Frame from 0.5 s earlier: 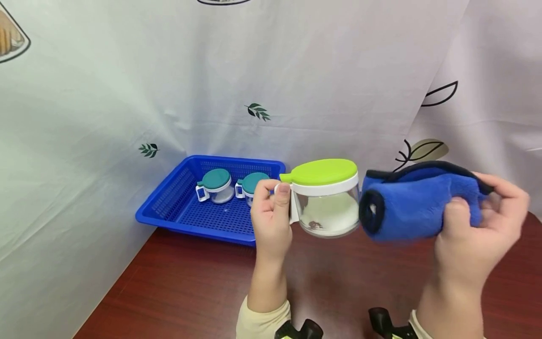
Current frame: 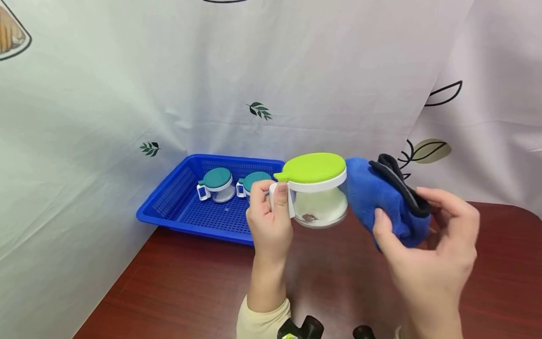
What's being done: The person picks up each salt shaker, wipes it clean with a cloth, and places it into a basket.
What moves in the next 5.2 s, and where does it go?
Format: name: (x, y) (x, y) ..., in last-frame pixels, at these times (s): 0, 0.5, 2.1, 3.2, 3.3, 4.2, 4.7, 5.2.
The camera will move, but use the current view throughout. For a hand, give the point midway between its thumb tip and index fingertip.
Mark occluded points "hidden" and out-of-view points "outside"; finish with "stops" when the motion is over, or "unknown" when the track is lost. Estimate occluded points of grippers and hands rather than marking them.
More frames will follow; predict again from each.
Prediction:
salt jar with lime green lid: (317, 189) (324, 191) (313, 184) (340, 213) (338, 210) (338, 222) (344, 227) (345, 229)
blue cloth with black trim: (410, 195) (396, 187) (372, 198) (393, 191) (396, 190) (390, 194) (392, 191) (395, 192)
left hand: (280, 187) (281, 190) (282, 189) (294, 191) (293, 190) (298, 188) (303, 190) (302, 194)

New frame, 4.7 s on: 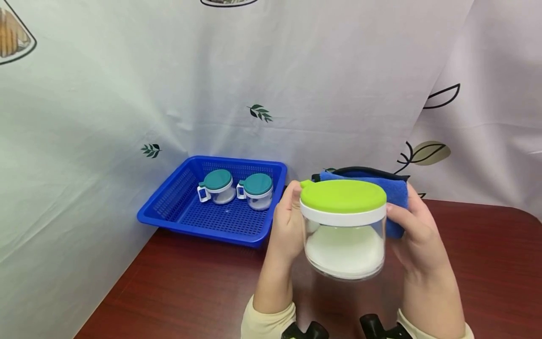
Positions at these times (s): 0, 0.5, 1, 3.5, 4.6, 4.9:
salt jar with lime green lid: (344, 228) (345, 230) (330, 219) (324, 192) (334, 168) (324, 162)
blue cloth with black trim: (391, 192) (394, 193) (393, 198) (392, 222) (374, 210) (385, 206)
left hand: (303, 192) (302, 196) (289, 194) (286, 187) (307, 192) (304, 191)
right hand: (384, 197) (396, 194) (402, 194) (427, 201) (403, 203) (411, 204)

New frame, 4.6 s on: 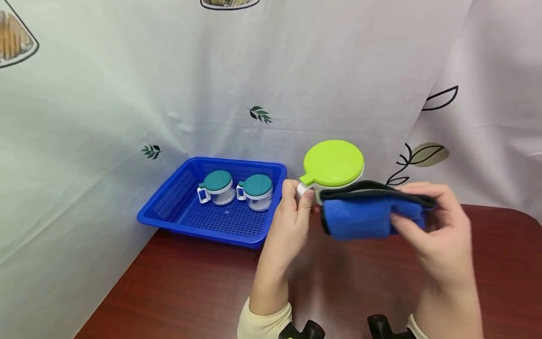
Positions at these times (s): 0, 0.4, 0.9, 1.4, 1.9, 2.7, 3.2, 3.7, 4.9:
salt jar with lime green lid: (333, 169) (322, 163) (332, 165) (328, 163) (331, 168) (334, 173) (363, 210) (379, 251) (370, 258)
blue cloth with black trim: (373, 211) (383, 207) (386, 212) (370, 213) (376, 218) (398, 187) (410, 170) (396, 193) (384, 198)
left hand: (306, 193) (303, 192) (301, 198) (294, 196) (295, 193) (299, 204) (314, 224) (325, 233) (323, 229)
right hand: (401, 203) (409, 205) (410, 210) (400, 221) (409, 221) unknown

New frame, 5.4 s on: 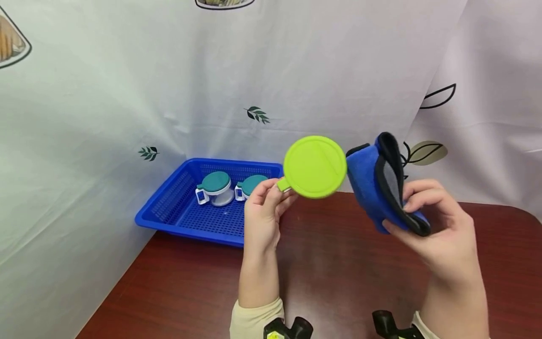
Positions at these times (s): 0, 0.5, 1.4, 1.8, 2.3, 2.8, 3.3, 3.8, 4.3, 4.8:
salt jar with lime green lid: (315, 168) (323, 178) (340, 173) (320, 165) (336, 188) (332, 193) (337, 186) (319, 173) (340, 198) (336, 198)
blue cloth with black trim: (383, 185) (373, 220) (361, 222) (354, 213) (405, 227) (363, 177) (386, 173) (364, 202) (378, 177) (398, 195)
left hand: (278, 185) (283, 190) (296, 191) (282, 188) (293, 194) (307, 197) (310, 200) (307, 202) (316, 208) (305, 206)
right hand: (399, 221) (403, 213) (387, 208) (381, 209) (450, 205) (388, 203) (414, 199) (401, 221) (408, 209) (439, 215)

